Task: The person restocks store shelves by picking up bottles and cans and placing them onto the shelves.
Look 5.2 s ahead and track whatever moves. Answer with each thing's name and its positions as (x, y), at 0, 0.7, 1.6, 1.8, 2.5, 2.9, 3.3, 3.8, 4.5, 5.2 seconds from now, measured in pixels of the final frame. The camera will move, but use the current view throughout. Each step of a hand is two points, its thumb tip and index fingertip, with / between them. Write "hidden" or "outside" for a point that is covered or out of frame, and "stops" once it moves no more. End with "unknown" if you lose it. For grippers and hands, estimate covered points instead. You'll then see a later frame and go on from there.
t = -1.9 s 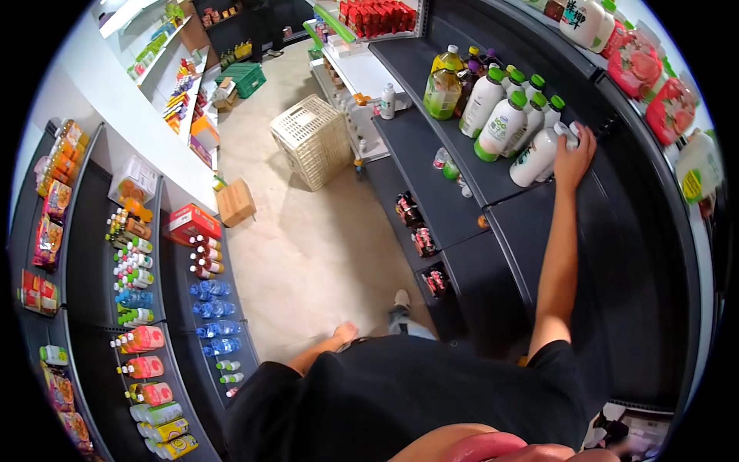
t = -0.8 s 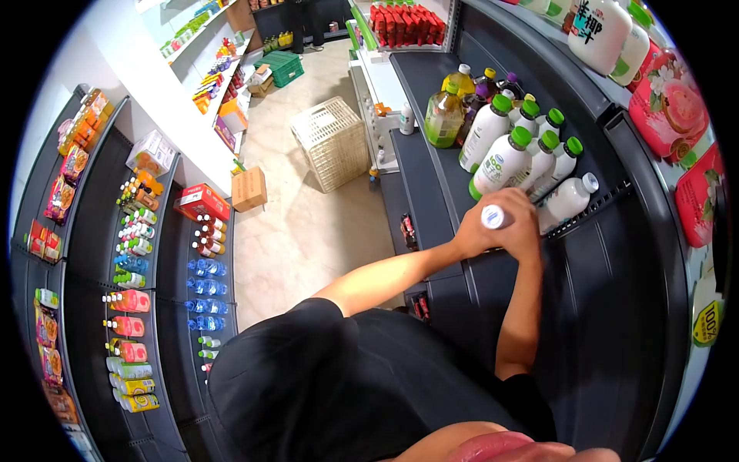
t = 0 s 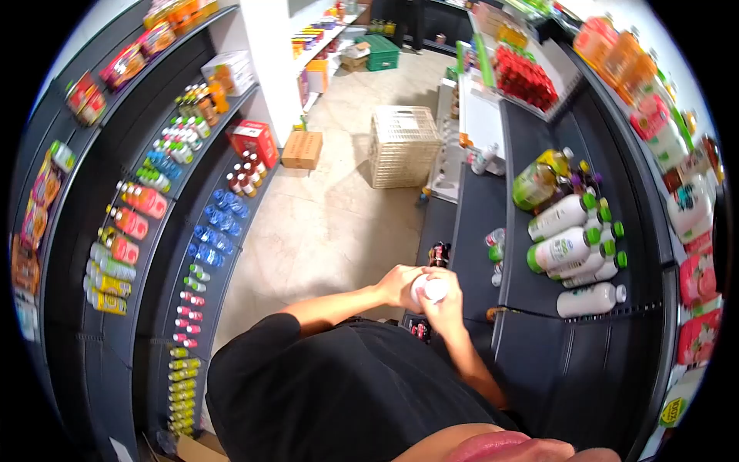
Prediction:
white coconut drink bottle with teal dots: (427, 289) (235, 332) (132, 366) (93, 386) hidden hidden hidden hidden hidden hidden
left hand: (424, 305)/(431, 274) (255, 334)/(251, 326) (153, 375)/(147, 374) (105, 387)/(100, 388) unknown
right hand: (419, 292)/(430, 279) (228, 324)/(237, 318) (133, 365)/(128, 355) (114, 383)/(99, 373) unknown

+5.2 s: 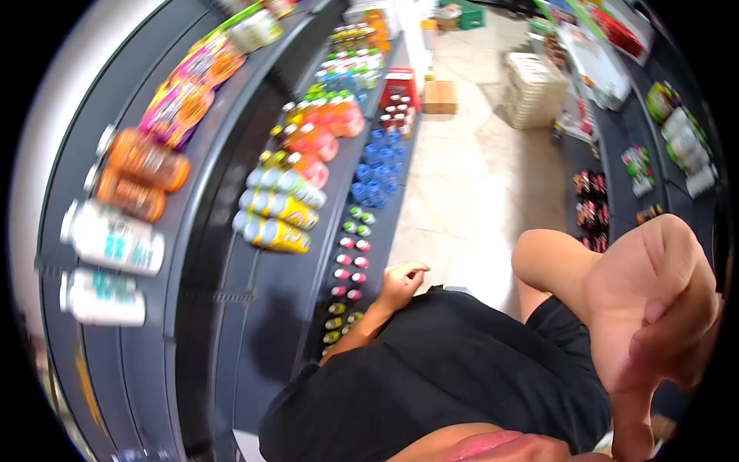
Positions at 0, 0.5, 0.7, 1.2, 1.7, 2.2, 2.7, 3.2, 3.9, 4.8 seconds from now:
white coconut drink bottle with teal dots: (701, 180) (701, 180) (701, 180) (701, 180) (701, 180) (701, 182) (695, 193) (672, 199) (603, 283) (493, 427)
left hand: (421, 271)/(425, 267) (502, 198)/(505, 198) (515, 154)/(519, 155) (554, 152)/(559, 152) (622, 207)/(642, 215) (638, 172)/(642, 179) (670, 160)/(678, 162) (677, 184)/(688, 182) (615, 267)/(623, 287) (511, 444)/(499, 446)
right hand: (625, 458)/(656, 415) (502, 226)/(507, 217) (515, 304)/(518, 307) (528, 228)/(527, 228) (655, 194)/(655, 191) unknown

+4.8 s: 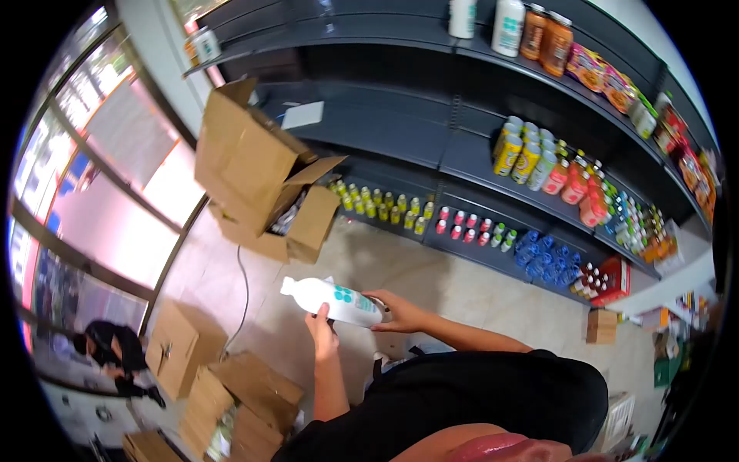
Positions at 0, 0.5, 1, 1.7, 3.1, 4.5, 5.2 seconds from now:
white coconut drink bottle with teal dots: (335, 301) (408, 213) (436, 67) (459, 0) (459, 8) (457, 9) hidden
left hand: (326, 303)/(322, 295) (409, 220)/(404, 199) (434, 85)/(432, 50) (451, 19)/(447, 4) (451, 29)/(458, 30) (441, 42)/(445, 42) (453, 284)/(453, 290)
right hand: (373, 331)/(364, 293) (408, 250)/(423, 216) (429, 98)/(452, 73) (445, 21)/(475, 15) (450, 33)/(475, 21) (420, 236)/(425, 237) (395, 329)/(399, 332)

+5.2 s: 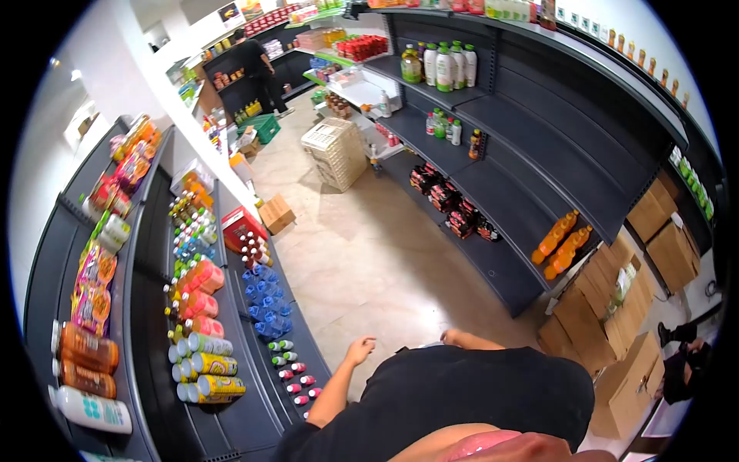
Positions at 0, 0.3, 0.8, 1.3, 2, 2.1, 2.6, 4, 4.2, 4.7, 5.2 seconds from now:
dark tea bottle with white cap: (547, 12) (547, 12) (547, 12) (547, 12) (550, 5) (553, 9) (545, 5) (527, 13) (483, 44) (396, 142) (334, 122)
left hand: (373, 344)/(376, 340) (372, 346)/(373, 347) (403, 248)/(401, 254) (480, 60)/(483, 58) (538, 26)/(541, 26) (539, 27)/(541, 27) (539, 27)/(541, 26) (524, 23)/(518, 4) (493, 44)/(485, 28) (400, 151)/(391, 144) (343, 133)/(332, 130)
right hand: (442, 344)/(440, 341) (486, 283)/(484, 286) (471, 289)/(470, 293) (499, 45)/(495, 41) (545, 24)/(543, 13) (547, 27)/(546, 17) (537, 19)/(539, 17) (514, 22)/(521, 20) (486, 47)/(490, 43) (400, 147)/(394, 141) (338, 125)/(339, 125)

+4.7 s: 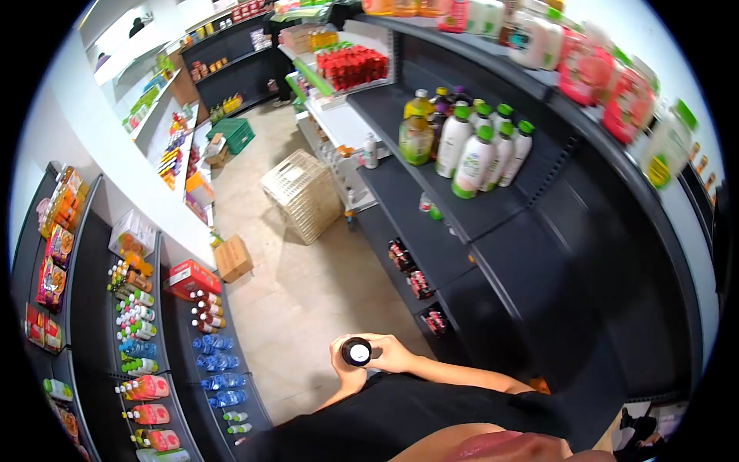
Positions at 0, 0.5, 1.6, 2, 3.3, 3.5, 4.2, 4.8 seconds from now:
dark tea bottle with white cap: (356, 352) (263, 271) (359, 62) (374, 1) hidden hidden hidden hidden
left hand: (364, 346)/(350, 337) (281, 280)/(264, 270) (353, 90)/(348, 72) (373, 31)/(370, 6) (399, 38)/(404, 19) (400, 35)/(403, 16) (398, 33)/(398, 13) (390, 35)/(390, 12)
right hand: (361, 364)/(354, 346) (266, 287)/(271, 279) (343, 72)/(363, 55) (376, 1)/outside (269, 40)/(265, 31) (254, 38)/(249, 30) (259, 36)/(256, 28) (335, 129)/(339, 132)

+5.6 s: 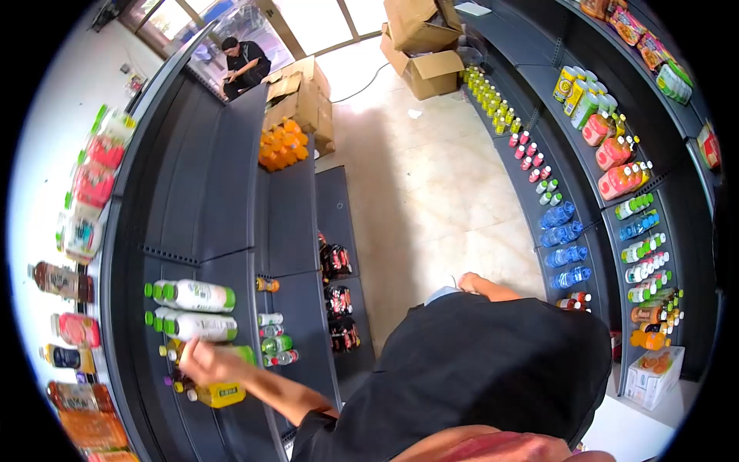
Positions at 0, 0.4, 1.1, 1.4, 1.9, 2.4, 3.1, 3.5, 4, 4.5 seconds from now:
tall yellow drink can: (565, 83) (565, 83) (565, 83) (565, 83) (565, 83) (567, 81) (561, 78) (549, 90) (509, 149) (405, 140)
left hand: (199, 343)/(198, 336) (417, 239)/(410, 231) (396, 201)/(397, 207) (417, 147)/(416, 152) (462, 130)/(465, 132) (529, 89)/(533, 79) (560, 86)/(564, 86) (543, 90)/(554, 90) (499, 123)/(515, 141) (412, 121)/(394, 135)
right hand: (464, 292)/(464, 291) (474, 209)/(473, 211) (515, 241)/(514, 243) (501, 201)/(501, 204) (544, 81)/(546, 79) (557, 73)/(562, 66) (561, 70)/(567, 69) (544, 67)/(560, 76) (503, 117)/(513, 143) (403, 115)/(387, 123)

